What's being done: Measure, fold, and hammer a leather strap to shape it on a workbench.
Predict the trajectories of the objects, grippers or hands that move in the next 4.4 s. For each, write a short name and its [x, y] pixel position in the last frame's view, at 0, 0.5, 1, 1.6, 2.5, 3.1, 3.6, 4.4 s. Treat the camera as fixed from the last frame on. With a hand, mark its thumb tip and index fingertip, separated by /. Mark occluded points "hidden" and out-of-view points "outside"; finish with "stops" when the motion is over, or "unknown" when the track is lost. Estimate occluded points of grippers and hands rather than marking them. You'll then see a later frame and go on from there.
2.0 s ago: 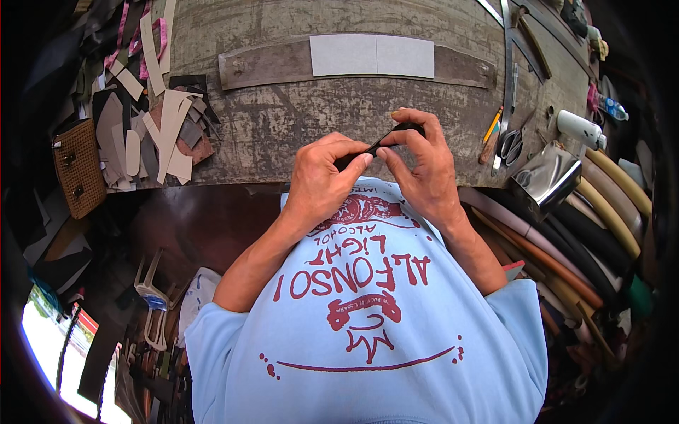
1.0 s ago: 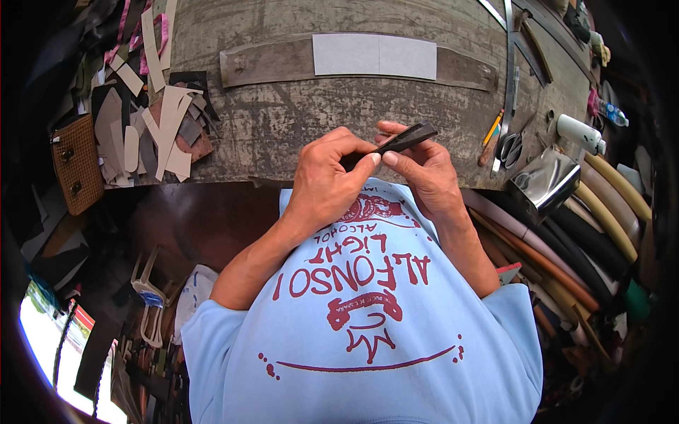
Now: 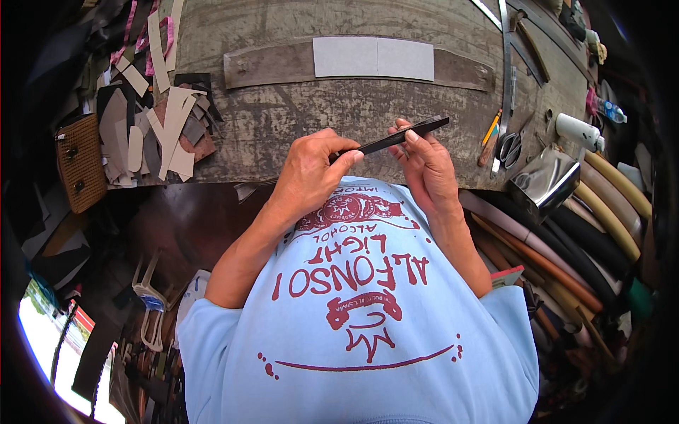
narrow folded black leather strap: [345, 155] [352, 163] [349, 167] [340, 161] [354, 139] [358, 134] [333, 136] [344, 133]
left hand: [359, 156]/[356, 148] [368, 166]/[365, 162] [364, 170]/[363, 161] [325, 166]/[326, 152] [339, 149]/[338, 135] [317, 146]/[321, 122] [291, 141]/[281, 138] [355, 146]/[364, 131]
right hand: [415, 133]/[404, 121] [408, 155]/[399, 146] [428, 173]/[427, 147] [391, 170]/[388, 159] [394, 156]/[395, 140] [412, 152]/[411, 132] [398, 147]/[395, 136] [389, 153]/[380, 137]

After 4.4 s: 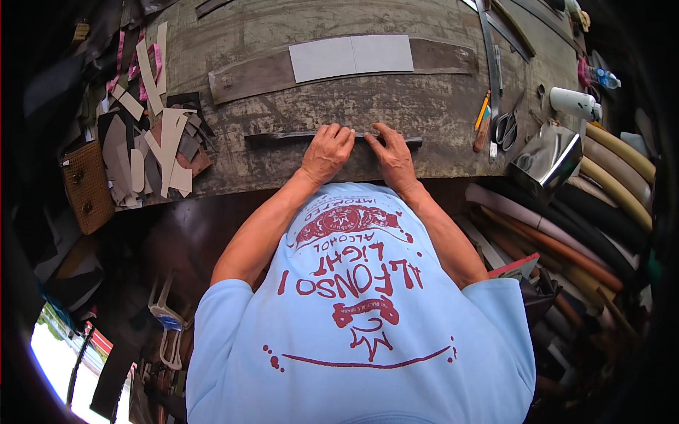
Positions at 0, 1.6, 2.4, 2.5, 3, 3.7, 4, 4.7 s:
wooden-handled hammer: [513, 25] [513, 25] [510, 17] [500, 18] [521, 52] [403, 135] [402, 132] [398, 130]
left hand: [346, 146]/[353, 131] [344, 155]/[349, 140] [339, 149]/[347, 132] [342, 151]/[350, 134] [357, 142]/[366, 128] [364, 137]/[379, 124] [364, 137]/[379, 124] [368, 139]/[372, 129]
right hand: [380, 149]/[370, 135] [360, 138]/[363, 132] [502, 31]/[507, 18] [499, 20]/[504, 10] [515, 50]/[523, 47] [398, 143]/[410, 119] [401, 141]/[411, 118] [396, 141]/[409, 113]

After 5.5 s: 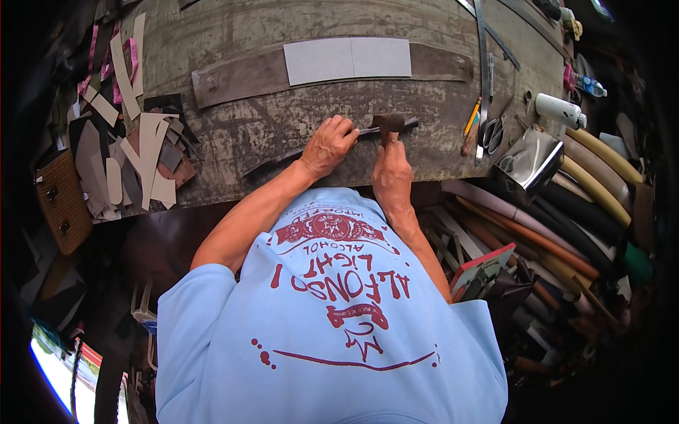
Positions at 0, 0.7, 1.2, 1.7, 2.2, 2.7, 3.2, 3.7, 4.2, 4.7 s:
wooden-handled hammer: [389, 145] [380, 146] [382, 147] [374, 148] [367, 150] [365, 149] [351, 160] [348, 150] [339, 163] [335, 162]
left hand: [354, 143]/[359, 132] [351, 144]/[354, 135] [348, 146]/[349, 140] [341, 146]/[346, 137] [341, 148]/[343, 140] [331, 150]/[334, 142] [331, 149]/[335, 131] [325, 147]/[328, 130] [326, 150]/[327, 126] [317, 153]/[318, 131]
right hand: [381, 151]/[395, 124] [373, 155]/[384, 126] [375, 152]/[389, 122] [368, 153]/[382, 123] [365, 155]/[376, 125] [360, 155]/[373, 125] [350, 162]/[359, 134] [349, 159]/[360, 127] [345, 165]/[354, 134] [338, 164]/[346, 135]

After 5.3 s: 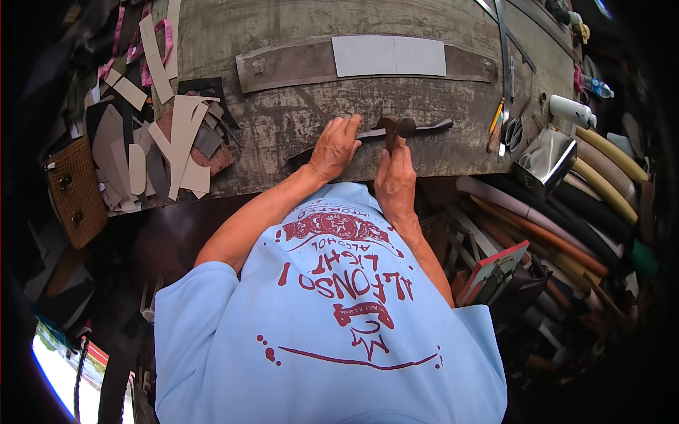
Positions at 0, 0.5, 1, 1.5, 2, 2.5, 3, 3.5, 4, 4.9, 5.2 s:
wooden-handled hammer: [395, 148] [386, 153] [386, 153] [391, 153] [385, 152] [381, 154] [379, 150] [376, 152] [371, 153] [362, 157] [359, 160]
left hand: [356, 144]/[361, 122] [357, 143]/[362, 121] [358, 144]/[363, 131] [357, 146]/[362, 137] [357, 145]/[361, 137] [355, 146]/[358, 137] [349, 146]/[351, 137] [349, 146]/[350, 129] [339, 148]/[343, 126] [332, 153]/[335, 129] [334, 153]/[336, 130]
right hand: [385, 154]/[397, 130] [379, 160]/[388, 137] [378, 157]/[393, 131] [380, 160]/[395, 133] [376, 159]/[391, 131] [374, 159]/[388, 132] [371, 157]/[384, 130] [365, 161]/[380, 133] [365, 163]/[379, 133] [353, 166]/[367, 136] [351, 169]/[366, 139]

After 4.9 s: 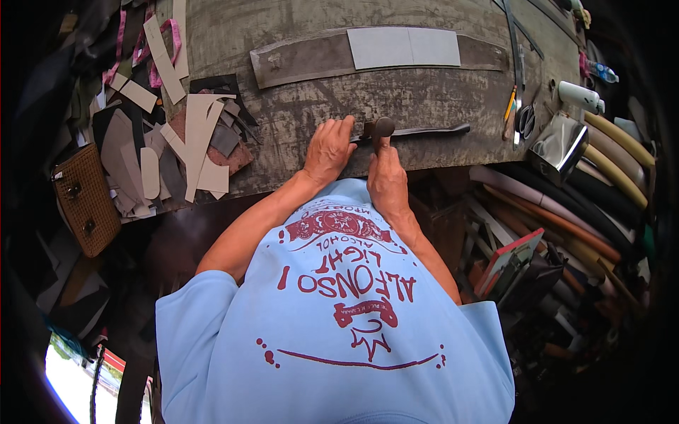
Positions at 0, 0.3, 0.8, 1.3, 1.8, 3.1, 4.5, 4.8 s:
wooden-handled hammer: [383, 148] [380, 151] [378, 152] [376, 157] [380, 155] [375, 168] [384, 166] [427, 177]
left hand: [352, 145]/[354, 122] [353, 146]/[355, 123] [350, 145]/[347, 125] [349, 148]/[347, 140] [349, 148]/[349, 138] [345, 155]/[344, 147] stops
right hand: [375, 158]/[388, 128] [373, 161]/[387, 130] [370, 160]/[381, 131] [371, 161]/[383, 133] [372, 161]/[384, 134] [367, 172]/[374, 156] [373, 168]/[386, 146] [414, 174]/[438, 160]

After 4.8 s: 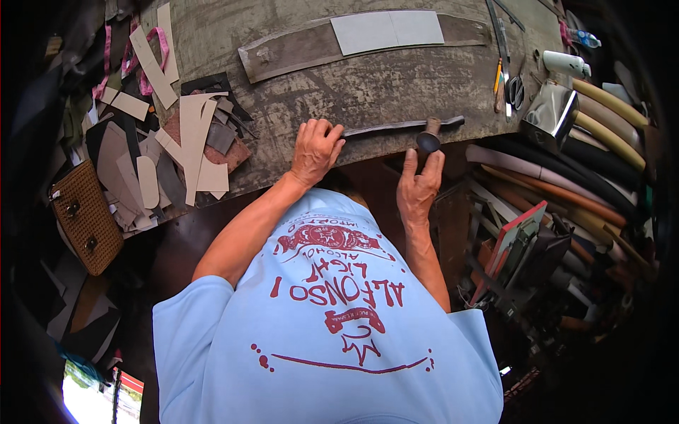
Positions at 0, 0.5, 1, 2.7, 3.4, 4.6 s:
narrow folded black leather strap: [386, 127] [384, 128] [384, 126] [383, 126] [421, 107] outside
wooden-handled hammer: [425, 154] [402, 155] [381, 155] [485, 108] [487, 98] [487, 98]
left hand: [342, 141]/[342, 131] [340, 139]/[347, 127] [340, 142]/[346, 130] [376, 133]/[385, 123] [349, 82]/[378, 64] [295, 3]/outside
right hand: [413, 151]/[434, 135] [393, 148]/[401, 140] [374, 147]/[380, 140] [473, 98]/[479, 87] [481, 153]/[455, 144] outside

